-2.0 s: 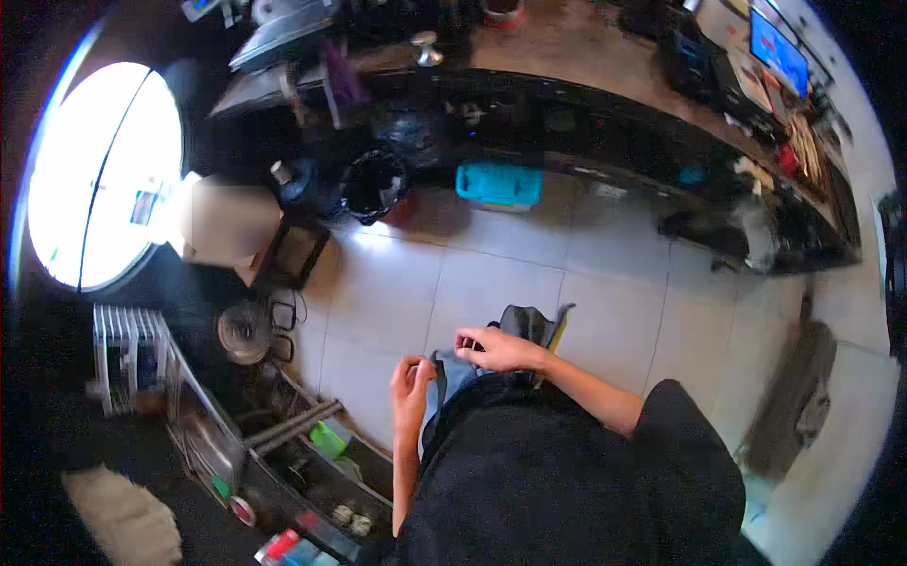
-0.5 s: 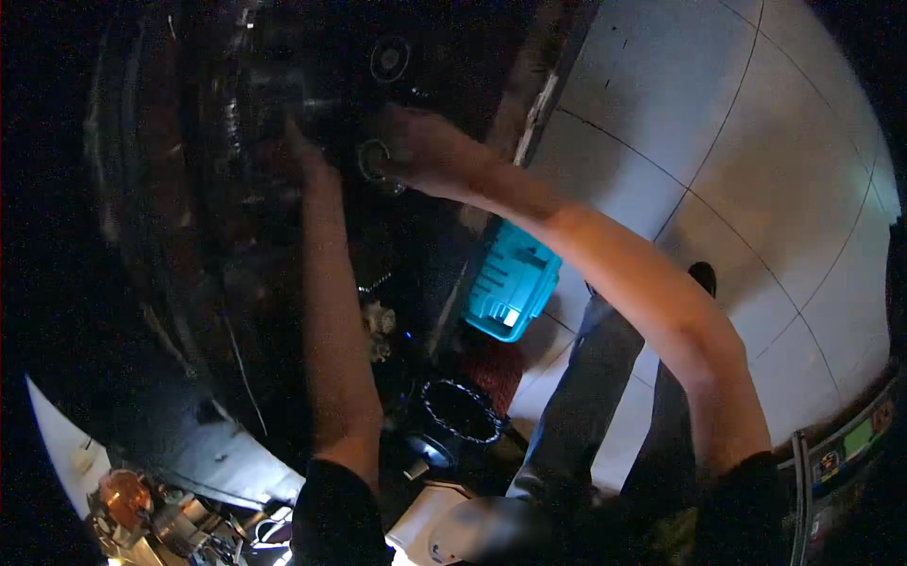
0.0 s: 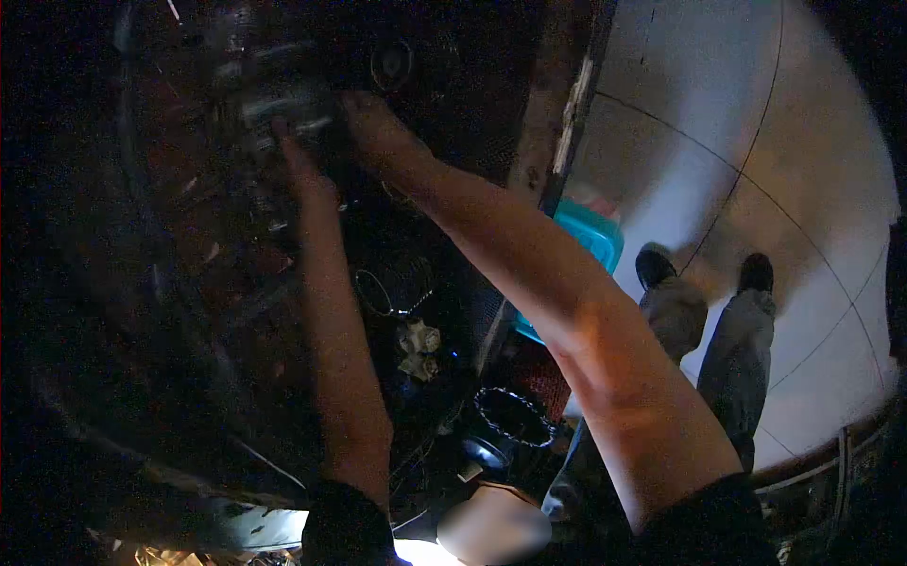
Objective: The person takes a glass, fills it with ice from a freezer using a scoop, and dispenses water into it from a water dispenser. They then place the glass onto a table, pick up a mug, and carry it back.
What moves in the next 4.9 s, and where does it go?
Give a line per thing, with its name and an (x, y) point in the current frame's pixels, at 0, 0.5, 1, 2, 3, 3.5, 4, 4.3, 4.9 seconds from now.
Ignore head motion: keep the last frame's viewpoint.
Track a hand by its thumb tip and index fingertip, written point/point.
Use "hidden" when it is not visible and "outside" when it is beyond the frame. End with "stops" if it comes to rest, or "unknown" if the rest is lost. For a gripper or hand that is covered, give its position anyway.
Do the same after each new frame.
clear drinking glass: (288, 108) (287, 114) (244, 192) outside hidden outside outside outside hidden
left hand: (281, 118)/(293, 121) (277, 126)/(266, 145) (220, 206)/(236, 197) outside unknown
right hand: (351, 130)/(346, 92) (369, 135)/(344, 99) (351, 134)/(343, 100) unknown

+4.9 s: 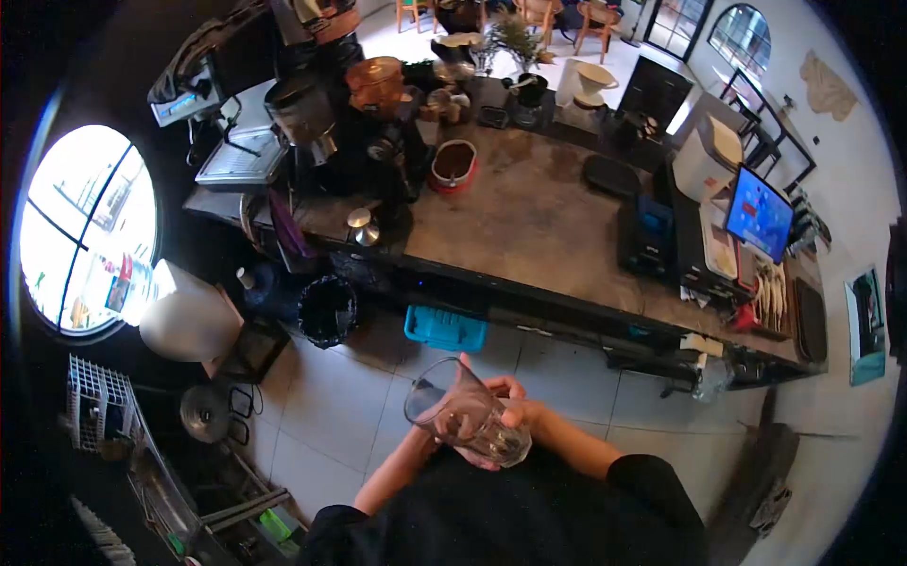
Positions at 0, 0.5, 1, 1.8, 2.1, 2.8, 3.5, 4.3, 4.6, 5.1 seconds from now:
clear drinking glass: (466, 415) (478, 428) (487, 428) (462, 453) (460, 437) (268, 543) outside outside outside outside
left hand: (465, 358)/(516, 391) (488, 353)/(527, 398) (519, 360)/(555, 398) (483, 383)/(517, 403) (390, 411)/(425, 410) (263, 556)/(262, 521) outside outside outside outside
right hand: (493, 423)/(445, 412) (510, 446)/(455, 438) (519, 442)/(459, 424) (500, 463)/(442, 467) (496, 444)/(442, 459) (277, 562)/(266, 534) outside outside outside outside

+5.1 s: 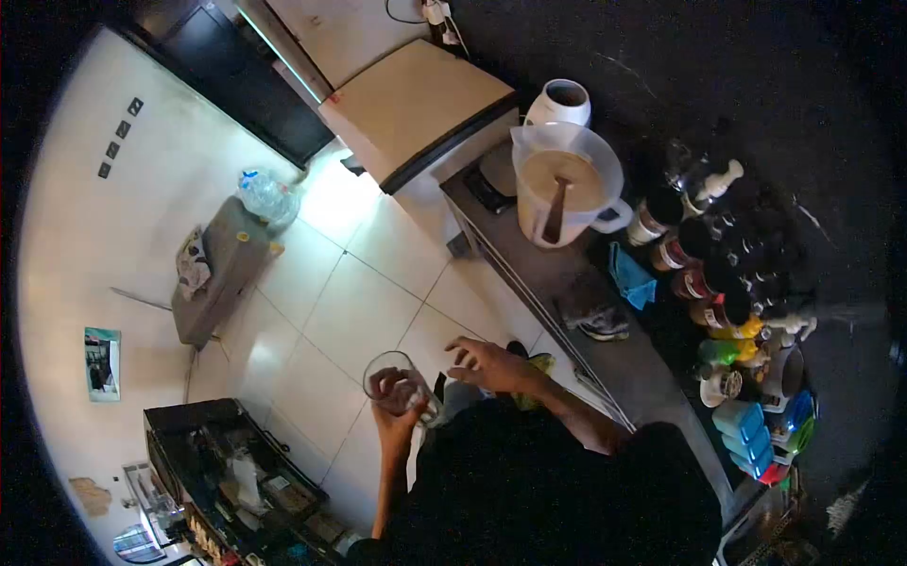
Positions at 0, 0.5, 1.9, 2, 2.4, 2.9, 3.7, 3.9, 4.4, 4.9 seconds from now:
clear drinking glass: (402, 389) (299, 282) (272, 137) (269, 132) (271, 122) (273, 118) (335, 102) (367, 103) (379, 100) (393, 118)
beige ice chest lid: (415, 110) (415, 110) (398, 98) (390, 92) (394, 39) (452, 31) (484, 48) stops
metal ice scoop: hidden hidden hidden hidden hidden hidden (383, 127) (383, 127) (392, 133) (402, 124)
left hand: (425, 397)/(395, 371) (312, 288)/(297, 272) (276, 142)/(278, 131) (273, 137)/(275, 127) (272, 127)/(278, 116) (275, 124)/(279, 113) (332, 113)/(338, 97) (367, 110)/(371, 101) (383, 106)/(382, 97) (387, 127)/(400, 112)
right hand: (448, 376)/(448, 351) (355, 244)/(361, 228) (338, 149)/(337, 140) (335, 136)/(333, 123) (341, 43)/(349, 24) outside (405, 137)/(409, 133) (413, 152)/(420, 150) (413, 162)/(421, 161) (408, 147)/(415, 148)

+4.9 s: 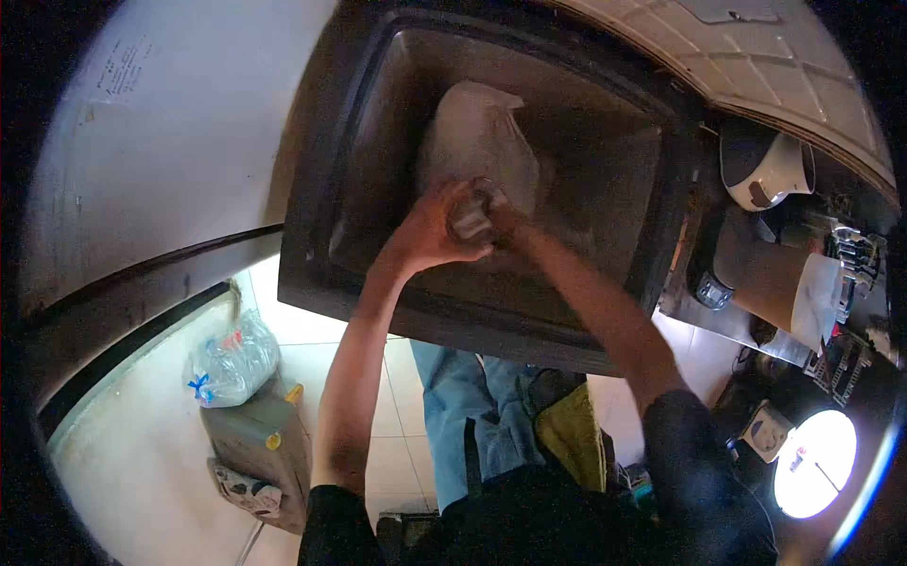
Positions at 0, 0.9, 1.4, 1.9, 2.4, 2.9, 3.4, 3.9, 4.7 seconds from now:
clear drinking glass: (472, 214) (465, 236) (468, 240) (461, 245) (470, 247) (477, 250) (476, 246) (470, 249) (469, 250)
metal ice scoop: (493, 211) (528, 160) (505, 200) (515, 181) (513, 189) (518, 196) (523, 200) (527, 200) (509, 186)
left hand: (485, 248)/(470, 185) (457, 265)/(456, 215) (459, 274)/(468, 222) (450, 275)/(461, 216) (460, 275)/(472, 216) (468, 278)/(481, 223) (467, 273)/(481, 217) (454, 280)/(472, 225) (460, 280)/(474, 215)
right hand: (471, 218)/(474, 207) (557, 179)/(555, 174) (544, 200)/(550, 189) (554, 199)/(556, 193) (543, 198)/(541, 190) (538, 213)/(534, 205) (565, 226)/(562, 221) (544, 234)/(550, 234) (533, 238)/(531, 227)

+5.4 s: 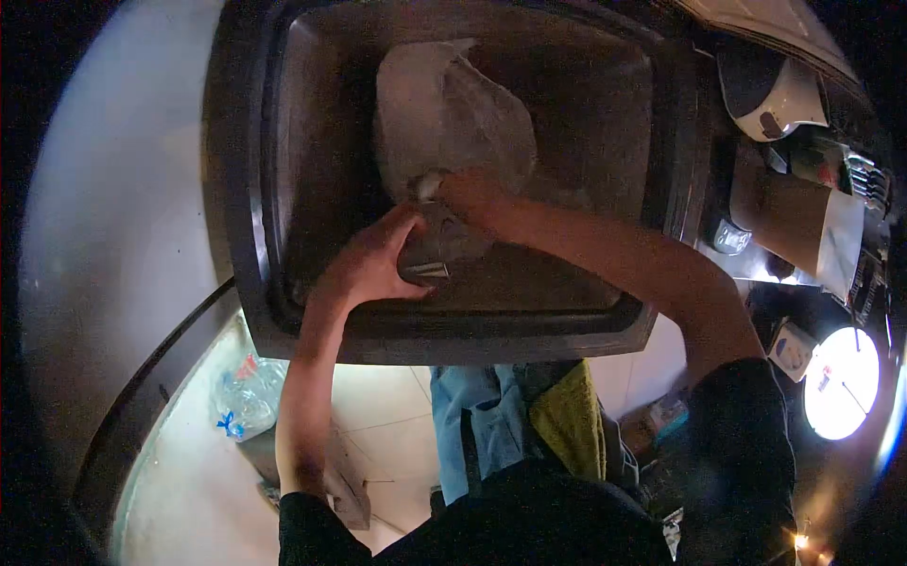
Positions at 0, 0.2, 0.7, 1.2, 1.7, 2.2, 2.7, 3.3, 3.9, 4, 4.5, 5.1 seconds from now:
metal ice scoop: (429, 185) (456, 161) (465, 160) (475, 157) (485, 175) (481, 177) (490, 184) (480, 196) (478, 192) (475, 195) (464, 195) (457, 203)
left hand: (424, 288)/(427, 211) (425, 289)/(423, 218) (427, 283)/(418, 213) (428, 280)/(417, 217) (425, 281)/(417, 213) (434, 284)/(430, 214) (428, 287)/(423, 218) (432, 288)/(433, 219) (420, 298)/(420, 222) (421, 295)/(420, 221) (414, 295)/(410, 230) (421, 298)/(420, 231)
right hand: (446, 209)/(438, 200) (485, 195)/(477, 183) (480, 177)/(467, 168) (519, 193)/(515, 186) (517, 194)/(518, 184) (494, 203)/(493, 188) (518, 189)/(513, 174) (510, 205)/(515, 196) (490, 197)/(488, 182) (491, 199)/(486, 183) (472, 212)/(481, 218) (473, 217)/(488, 226)

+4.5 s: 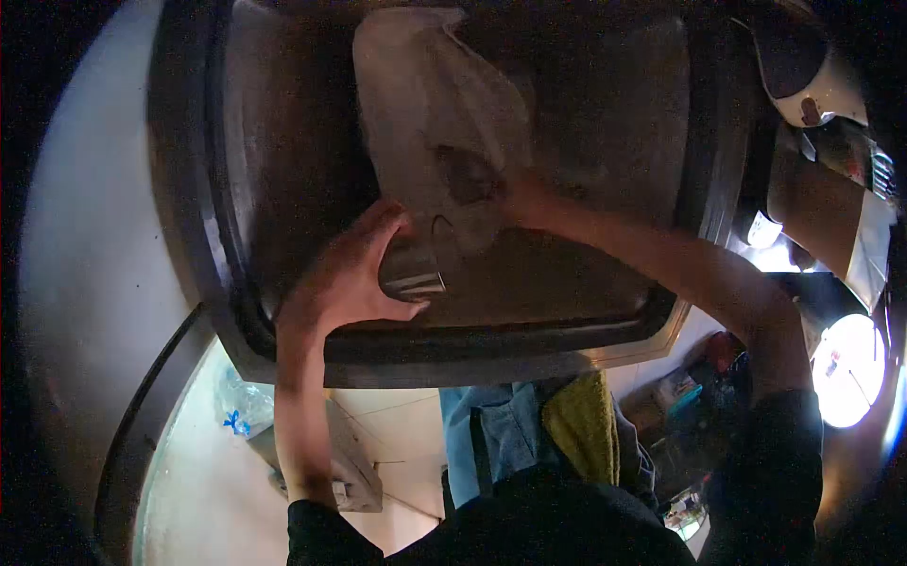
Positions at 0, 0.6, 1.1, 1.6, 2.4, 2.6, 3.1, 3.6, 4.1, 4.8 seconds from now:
clear drinking glass: (412, 260) (424, 259) (417, 263) (420, 251) (435, 248) (422, 223) (355, 182) (351, 168) (369, 181) (360, 178)
metal ice scoop: (469, 174) (462, 183) (429, 184) (414, 175) (448, 141) (460, 144) (480, 134) (521, 171) (463, 225) (589, 163)
left hand: (416, 301)/(407, 224) (424, 305)/(419, 224) (420, 302)/(424, 216) (426, 293)/(423, 206) (444, 293)/(441, 207) (431, 272)/(412, 183) (404, 210)/(345, 151) (382, 198)/(317, 143) (392, 209)/(352, 142) (393, 214)/(318, 146)
right hand: (479, 194)/(490, 199) (481, 199)/(498, 209) (450, 203)/(459, 205) (428, 196)/(436, 177) (480, 151)/(480, 151) (502, 158)/(508, 146) (531, 165)/(535, 175) (591, 220)/(601, 238) (555, 236)/(591, 271) (690, 223)/(705, 214)

